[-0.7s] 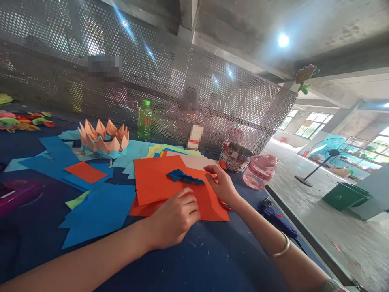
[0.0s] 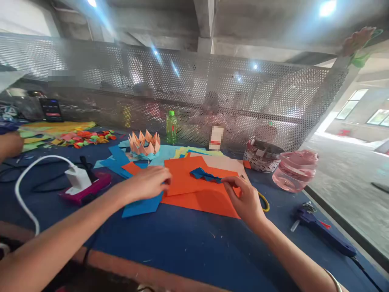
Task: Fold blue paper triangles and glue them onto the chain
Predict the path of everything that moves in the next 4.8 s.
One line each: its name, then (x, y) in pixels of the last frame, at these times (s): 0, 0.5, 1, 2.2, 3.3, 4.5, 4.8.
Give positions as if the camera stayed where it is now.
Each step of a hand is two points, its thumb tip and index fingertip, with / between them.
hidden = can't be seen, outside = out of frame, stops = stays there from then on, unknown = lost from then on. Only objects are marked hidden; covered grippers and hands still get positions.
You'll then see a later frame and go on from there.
small blue paper square: hidden (152, 191) (160, 185) (177, 181) (208, 187) (212, 183) (212, 183)
left hand: (168, 187)/(169, 188) (145, 196)/(151, 187) (158, 182)/(164, 178) (184, 178)/(181, 178) (205, 187)/(212, 186) (209, 192)/(206, 184) (207, 189)/(207, 188)
right hand: (227, 183)/(223, 183) (223, 187)/(218, 188) (221, 191)/(215, 192) (216, 194)/(212, 197) (214, 196)/(215, 199) (218, 189)/(224, 196) (214, 192)/(220, 199)

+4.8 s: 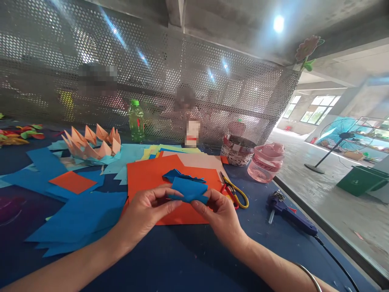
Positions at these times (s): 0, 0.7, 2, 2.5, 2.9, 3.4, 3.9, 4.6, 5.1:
small blue paper square: (189, 191) (187, 198) (186, 201) (183, 206) (181, 204) (178, 198) (180, 203) (187, 198) (187, 198)
left hand: (184, 201)/(184, 197) (182, 200)/(173, 205) (184, 201)/(178, 185) (189, 213)/(183, 216) (187, 211)/(182, 215) (183, 204)/(179, 205) (184, 210)/(178, 217) (182, 205)/(168, 212) (180, 203)/(170, 212)
right hand: (193, 202)/(200, 208) (195, 199)/(207, 206) (193, 201)/(198, 204) (190, 206)/(195, 209) (185, 215)/(190, 207) (192, 203)/(199, 193) (186, 211)/(191, 194) (193, 204)/(200, 191) (193, 205)/(199, 192)

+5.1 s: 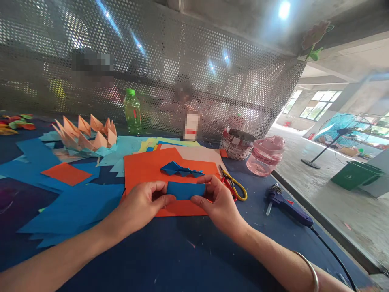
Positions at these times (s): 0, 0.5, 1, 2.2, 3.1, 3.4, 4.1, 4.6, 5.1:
small blue paper square: (185, 191) (185, 192) (183, 193) (186, 192) (187, 193) (185, 192) (176, 200) stops
left hand: (178, 196)/(168, 205) (183, 201)/(183, 198) (182, 202)/(177, 207) (177, 181)/(179, 194) (177, 185)/(180, 193) (181, 194)/(183, 186) (180, 206)/(185, 192) (172, 204)/(180, 184) (159, 212)/(168, 227)
right hand: (191, 197)/(197, 185) (191, 198)/(195, 185) (190, 200)/(193, 188) (198, 190)/(197, 182) (199, 190)/(198, 182) (199, 190)/(198, 182) (185, 214)/(178, 216) (191, 207)/(187, 213) (183, 215)/(185, 216)

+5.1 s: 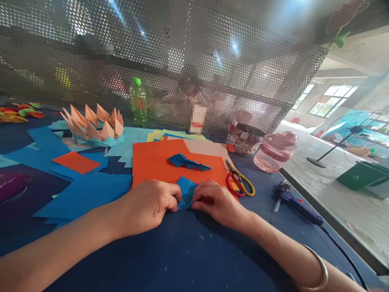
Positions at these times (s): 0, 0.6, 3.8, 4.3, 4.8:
left hand: (167, 203)/(176, 217) (170, 200)/(182, 211) (171, 204)/(183, 216) unknown
right hand: (191, 206)/(193, 207) (189, 200)/(194, 201) (190, 202)/(199, 205) (190, 203)/(196, 192) (202, 201)/(195, 196)

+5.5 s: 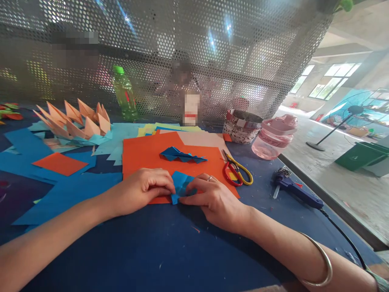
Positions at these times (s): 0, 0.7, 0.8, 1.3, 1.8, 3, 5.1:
left hand: (173, 189)/(176, 198) (182, 189)/(181, 198) (181, 189)/(182, 197) (180, 190)/(177, 188) (179, 191)/(176, 193) (177, 186)/(173, 189) (179, 200)/(176, 202)
right hand: (199, 197)/(179, 205) (198, 203)/(177, 208) (198, 203)/(177, 207) (200, 202)/(178, 206) (199, 202)/(177, 206) (198, 207)/(172, 206) (209, 181)/(191, 176)

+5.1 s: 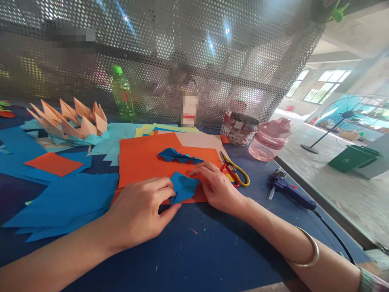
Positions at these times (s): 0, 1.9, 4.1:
left hand: (176, 202)/(173, 203) (168, 205)/(186, 206) unknown
right hand: (207, 182)/(189, 177) (186, 193)/(193, 195) (201, 183)/(191, 184)

